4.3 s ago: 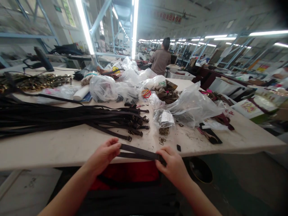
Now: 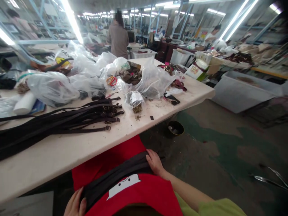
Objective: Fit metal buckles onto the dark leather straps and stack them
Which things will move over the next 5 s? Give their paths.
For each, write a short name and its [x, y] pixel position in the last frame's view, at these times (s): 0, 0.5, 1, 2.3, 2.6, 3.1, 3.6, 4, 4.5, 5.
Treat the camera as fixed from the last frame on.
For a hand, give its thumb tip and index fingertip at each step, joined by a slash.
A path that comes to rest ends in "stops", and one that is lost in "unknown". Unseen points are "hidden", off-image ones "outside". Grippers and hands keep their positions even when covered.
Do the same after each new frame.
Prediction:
dark leather strap with buckle: hidden hidden hidden [27, 121] [43, 114] [39, 131] [36, 145] [66, 151] [76, 163] [99, 161]
right hand: [146, 155]/[145, 150] [134, 140]/[133, 137] [104, 133]/[102, 134] [66, 109]/[57, 113] [87, 85]/[83, 81] unknown

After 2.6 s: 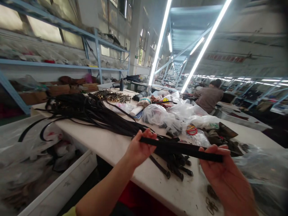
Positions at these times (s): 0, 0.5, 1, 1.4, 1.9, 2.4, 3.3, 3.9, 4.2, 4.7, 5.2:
dark leather strap with buckle: [178, 148] [164, 152] [152, 155] [153, 171] [143, 181] [153, 203] [183, 208] [185, 186] [186, 189] [184, 187] [190, 187]
small metal buckle ring: hidden hidden hidden hidden hidden hidden hidden [212, 201] [215, 199] [204, 184] [193, 191]

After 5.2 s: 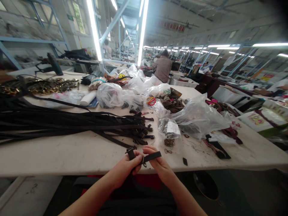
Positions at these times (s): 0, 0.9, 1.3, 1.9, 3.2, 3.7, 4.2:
dark leather strap with buckle: [142, 160] [99, 168] [95, 174] [108, 166] [136, 161] outside hidden
left hand: [145, 155]/[143, 163] [138, 159]/[142, 159] [143, 161]/[140, 162] [146, 167]/[143, 168] [125, 151]/[126, 142] unknown
right hand: [149, 158]/[143, 153] [144, 157]/[139, 154] [147, 160]/[143, 164] [152, 163]/[149, 162] [164, 179]/[158, 173] outside [165, 202]/[160, 189]

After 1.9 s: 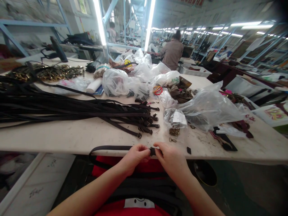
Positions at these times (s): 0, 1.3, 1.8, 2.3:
dark leather strap with buckle: [115, 148] [142, 145] [126, 202] hidden
left hand: [151, 152]/[147, 152] [132, 133]/[133, 125] unknown
right hand: [157, 149]/[154, 147] [167, 163]/[162, 157] outside/[192, 209] [166, 183]/[162, 172]

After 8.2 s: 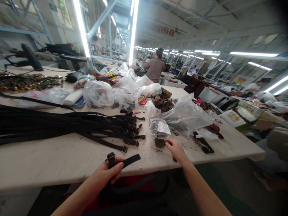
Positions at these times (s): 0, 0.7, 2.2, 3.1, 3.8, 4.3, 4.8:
dark leather strap with buckle: [124, 190] [124, 187] [99, 176] [143, 165] [134, 172] [100, 178] [135, 190]
small metal buckle ring: hidden [160, 143] [138, 152] [160, 151] [151, 148] [142, 150] [142, 160]
left hand: [124, 163]/[125, 164] [124, 161]/[126, 162] [136, 152]/[135, 152] [151, 146]/[150, 147] [141, 153]/[140, 154] [136, 155]/[136, 156] [141, 160]/[139, 166]
right hand: [166, 143]/[164, 141] [163, 141]/[164, 142] [140, 152]/[143, 154] [163, 150]/[165, 152] [154, 147]/[153, 147] [148, 148]/[148, 148] [148, 161]/[144, 154]

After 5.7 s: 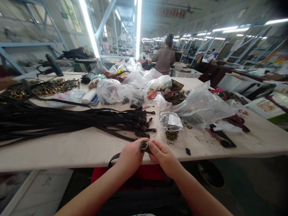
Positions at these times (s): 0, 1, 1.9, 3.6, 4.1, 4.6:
dark leather strap with buckle: [115, 158] [115, 165] [141, 159] hidden hidden hidden
left hand: [143, 146]/[148, 141] [152, 161]/[149, 159] [98, 140]/[95, 135] [71, 167]/[70, 171] [123, 125]/[123, 125] [134, 123]/[133, 121]
right hand: [149, 143]/[148, 152] [155, 158]/[148, 155] [163, 157]/[161, 156] [222, 194]/[215, 185] unknown

